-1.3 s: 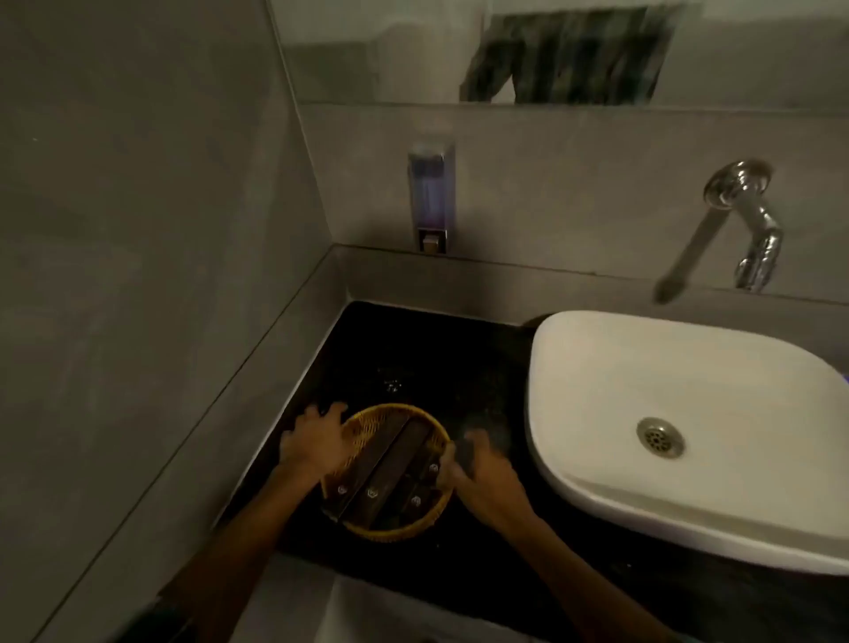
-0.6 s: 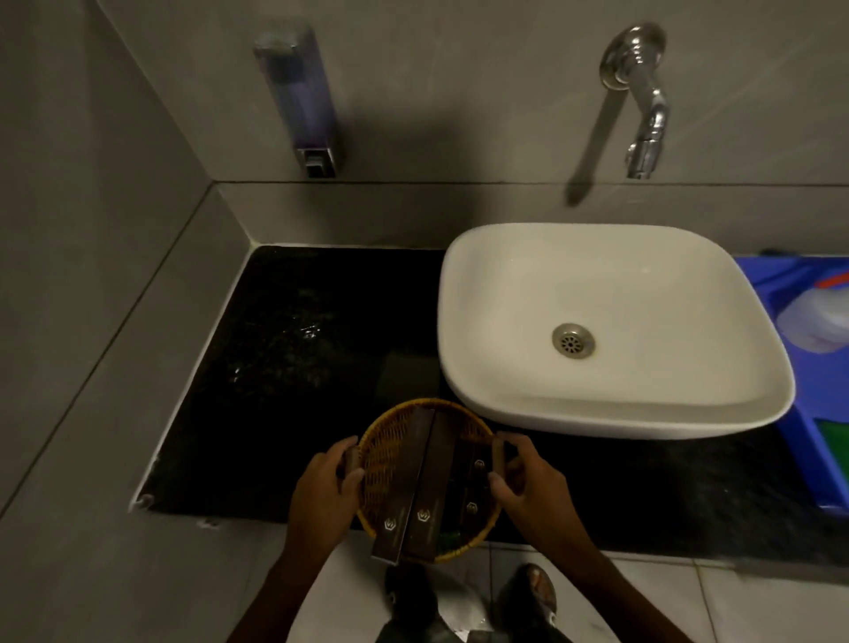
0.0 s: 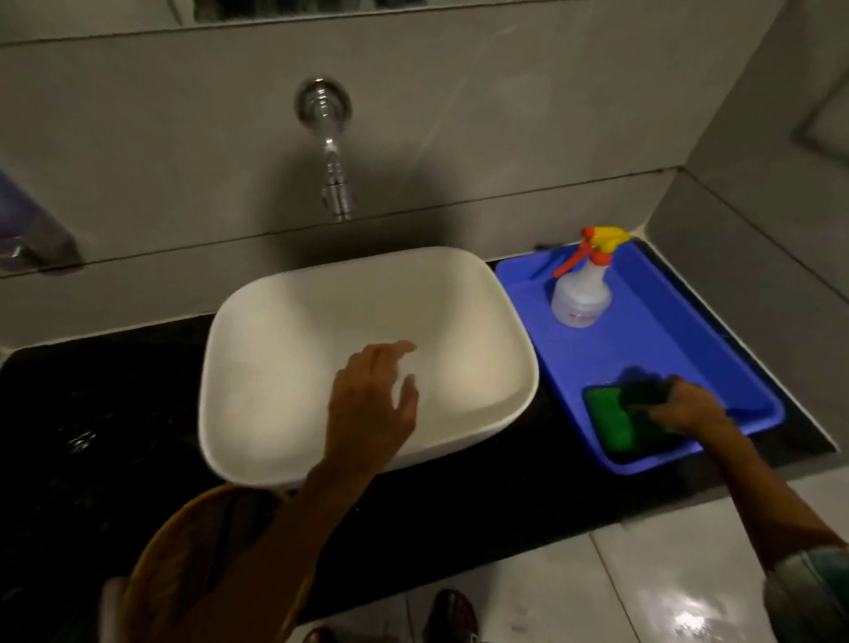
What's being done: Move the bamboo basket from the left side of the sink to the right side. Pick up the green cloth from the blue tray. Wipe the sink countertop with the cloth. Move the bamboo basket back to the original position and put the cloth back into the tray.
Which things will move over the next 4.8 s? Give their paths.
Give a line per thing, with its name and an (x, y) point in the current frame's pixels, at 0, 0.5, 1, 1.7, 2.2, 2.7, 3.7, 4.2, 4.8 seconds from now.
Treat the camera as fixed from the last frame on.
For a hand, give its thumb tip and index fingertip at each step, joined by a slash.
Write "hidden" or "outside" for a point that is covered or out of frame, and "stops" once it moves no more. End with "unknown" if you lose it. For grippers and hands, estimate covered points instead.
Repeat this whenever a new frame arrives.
round bamboo basket with brown boxes: (215, 578) (215, 578) (215, 578) (215, 578) (215, 578) (215, 578) (178, 591) (28, 595) (85, 497)
green cloth: (626, 419) (624, 400) (150, 479) outside (54, 443) (127, 419) (73, 408) (73, 408) (102, 373)
left hand: (425, 379)/(425, 346) (596, 414)/(602, 389) (158, 483)/(113, 445) outside outside outside (74, 606)/(87, 555) (15, 484)/(16, 473) (133, 363)/(120, 354)
right hand: (627, 415)/(667, 396) (610, 406)/(631, 392) (185, 480)/(173, 429) outside (23, 479)/(43, 433) (107, 444)/(126, 405) (229, 572)/(246, 547) (71, 560)/(126, 514) (222, 445)/(210, 423)

